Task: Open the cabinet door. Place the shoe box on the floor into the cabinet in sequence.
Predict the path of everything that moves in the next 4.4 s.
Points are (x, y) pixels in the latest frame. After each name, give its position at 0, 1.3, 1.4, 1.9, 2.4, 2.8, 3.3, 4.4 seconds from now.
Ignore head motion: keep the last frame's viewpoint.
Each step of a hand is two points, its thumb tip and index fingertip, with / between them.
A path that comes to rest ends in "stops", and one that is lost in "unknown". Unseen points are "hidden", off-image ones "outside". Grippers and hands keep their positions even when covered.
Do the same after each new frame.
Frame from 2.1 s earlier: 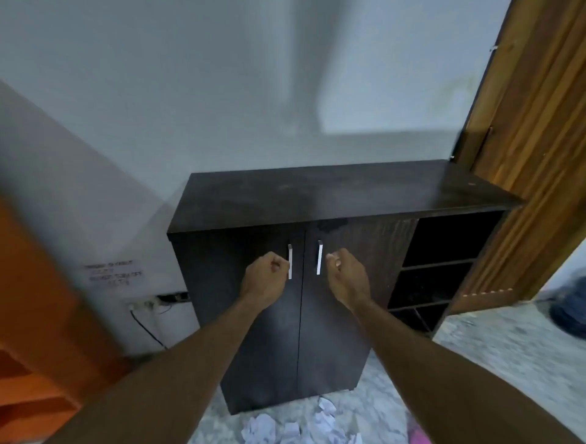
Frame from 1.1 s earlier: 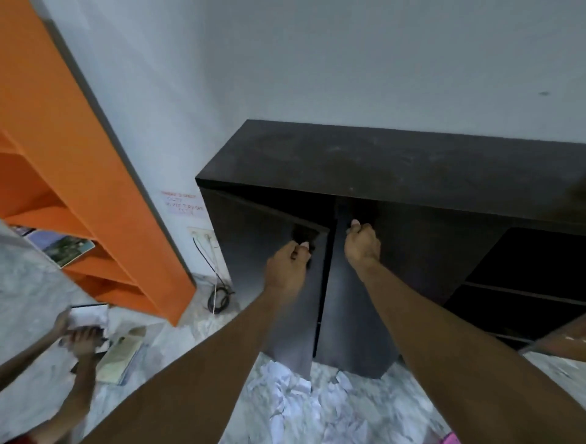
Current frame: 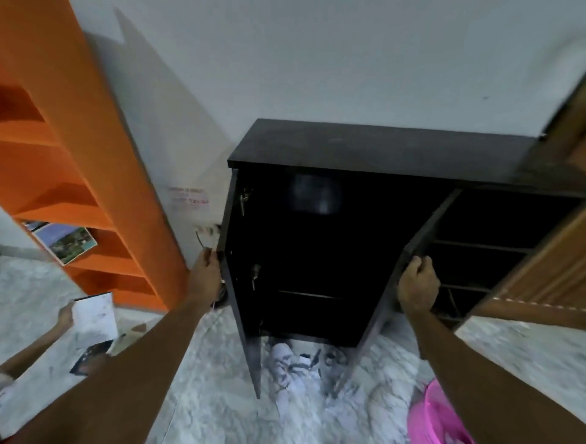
dark cabinet door: (236, 288) (198, 296) stops
dark cabinet door: (398, 288) (440, 316) stops
left hand: (213, 255)/(222, 260) (281, 268)/(285, 254) (311, 283)/(315, 270) (418, 376)/(427, 370) outside outside outside (326, 412)/(332, 408)
right hand: (417, 258)/(416, 260) (424, 301)/(424, 294) (430, 308)/(430, 301) outside/(512, 443) outside outside outside outside

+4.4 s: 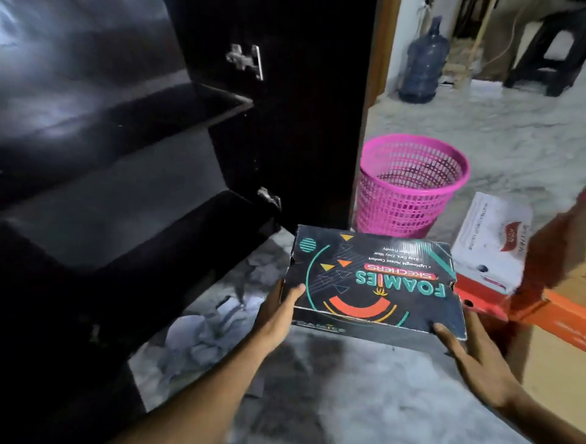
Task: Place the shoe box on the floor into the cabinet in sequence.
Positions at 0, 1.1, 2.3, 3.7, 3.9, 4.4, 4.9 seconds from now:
black Skechers Foamies shoe box: (374, 286) (130, 266) (121, 262) stops
tan shoe box with diamond logo: (554, 375) hidden hidden (581, 391) (505, 353) (294, 269) (158, 230)
left hand: (303, 283)/(302, 279) (130, 286)/(111, 297) (149, 293)/(150, 310) (509, 358)/(481, 343) (442, 325)/(423, 317) (253, 268)/(246, 271) (113, 260)/(97, 272)
right hand: (435, 322)/(443, 295) (209, 242)/(220, 240) (207, 246)/(213, 249) outside (567, 393)/(574, 410) (344, 281)/(362, 287) (207, 217)/(212, 219)

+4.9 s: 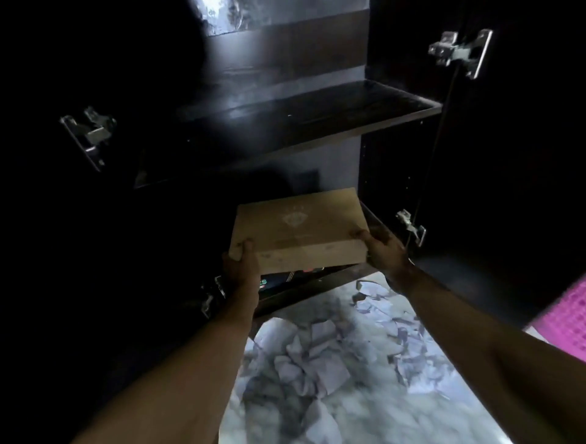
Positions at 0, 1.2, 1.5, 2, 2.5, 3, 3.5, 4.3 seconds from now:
tan shoe box with diamond logo: (299, 231) (242, 232) stops
dark Onitsuka Tiger shoe box: hidden hidden hidden hidden hidden outside (534, 422) (269, 188)
left hand: (248, 243)/(231, 248) (281, 242)/(276, 226) (364, 271)/(363, 256) outside outside outside (425, 349)/(390, 316) (225, 195)/(200, 202)
right hand: (348, 231)/(351, 234) (326, 222)/(331, 224) (396, 264)/(389, 265) outside unknown

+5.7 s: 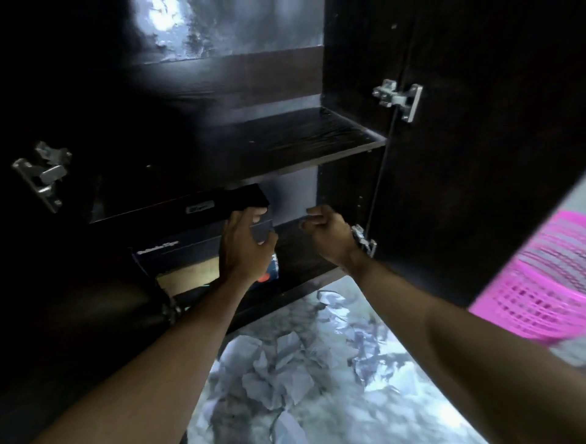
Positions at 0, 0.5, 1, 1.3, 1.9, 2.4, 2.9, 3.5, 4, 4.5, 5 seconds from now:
white and red Skechers Arch Fit shoe box: outside outside outside outside outside outside (410, 406) (340, 279) (309, 242) (301, 234) (314, 258)
left hand: (273, 234)/(266, 215) (460, 340)/(466, 330) outside outside outside outside (398, 404)/(390, 398) (327, 275)/(331, 291) (322, 284)/(326, 266) (312, 269)/(316, 251) (432, 330)/(442, 323)
right hand: (301, 225)/(305, 215) (511, 367)/(500, 363) outside outside outside outside (450, 412)/(458, 365) (375, 310)/(371, 306) (336, 257)/(335, 269) (339, 268)/(336, 268) (457, 363)/(448, 360)

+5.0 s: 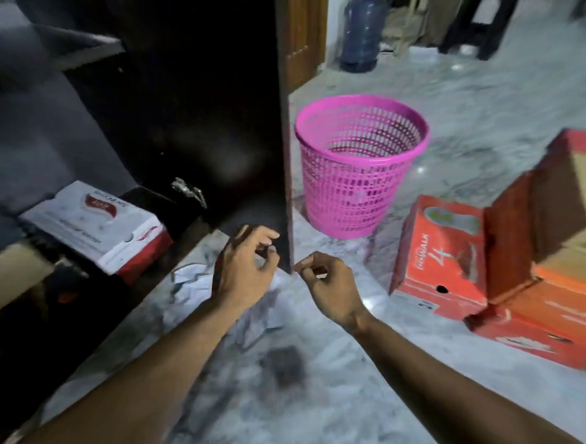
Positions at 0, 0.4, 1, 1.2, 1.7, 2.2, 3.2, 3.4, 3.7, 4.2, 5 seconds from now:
red Skechers GoWalk 4 shoe box: (441, 256) (441, 248) (399, 297) (394, 303) (410, 325) (342, 292) (153, 203) (133, 197) (114, 186) (111, 188) (132, 209)
left hand: (269, 251)/(276, 239) (427, 269)/(419, 258) (397, 299)/(386, 306) (398, 279)/(399, 289) (411, 312)/(396, 286) (297, 318)/(293, 281) (127, 243)/(100, 210) (110, 243)/(101, 207) (95, 222)/(88, 191) (102, 232)/(84, 196) (395, 240)/(399, 213)
right hand: (305, 271)/(296, 274) (464, 281)/(473, 274) (464, 329)/(467, 340) (448, 310)/(447, 317) (463, 331)/(454, 319) (383, 306)/(378, 254) (155, 203)/(168, 218) (124, 183)/(155, 207) (109, 178)/(145, 190) (110, 186)/(147, 192) (463, 244)/(456, 240)

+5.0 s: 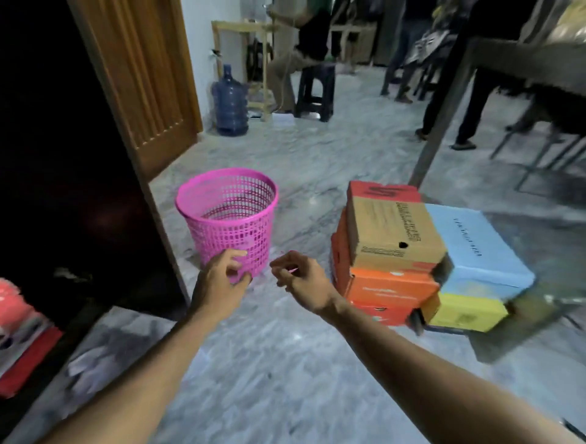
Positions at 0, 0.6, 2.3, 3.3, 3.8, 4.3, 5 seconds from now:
tan and red Skechers Performance shoe box: (392, 224) (403, 220) (49, 225) outside outside hidden hidden
left hand: (247, 278)/(246, 260) (379, 229)/(362, 240) outside unknown
right hand: (273, 272)/(270, 271) (437, 240)/(449, 248) (159, 265)/(151, 189) outside outside outside (232, 253)/(229, 240)

